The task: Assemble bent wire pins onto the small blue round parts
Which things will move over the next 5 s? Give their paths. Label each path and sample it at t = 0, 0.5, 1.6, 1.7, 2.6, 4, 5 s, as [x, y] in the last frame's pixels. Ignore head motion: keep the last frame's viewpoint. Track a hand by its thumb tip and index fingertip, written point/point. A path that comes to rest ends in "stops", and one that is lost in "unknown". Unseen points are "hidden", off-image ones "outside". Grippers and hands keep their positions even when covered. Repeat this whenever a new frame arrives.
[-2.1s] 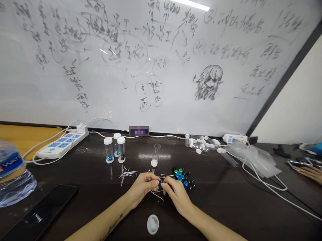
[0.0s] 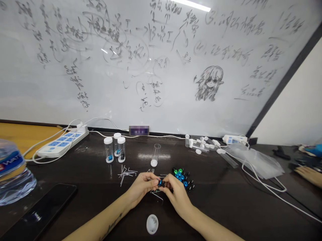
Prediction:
right hand: [161, 186]/[164, 188] [163, 185]/[162, 187] [164, 181]/[163, 191] [163, 181]/[162, 185] [166, 179]/[164, 190] [164, 180]/[163, 194] [161, 184]/[163, 187]

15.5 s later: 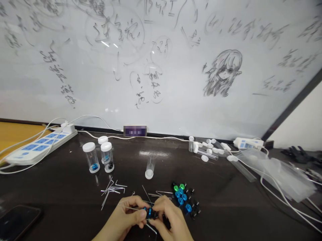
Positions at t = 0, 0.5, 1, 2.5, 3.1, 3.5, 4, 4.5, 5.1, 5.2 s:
right hand: [151, 219]/[153, 218] [150, 221]/[155, 220] [151, 219]/[158, 223] [150, 221]/[155, 223] [151, 221]/[155, 224] [152, 220]/[154, 224] [151, 220]/[155, 224] [150, 220]/[155, 225] [151, 226]/[153, 221] [153, 221]/[155, 225]

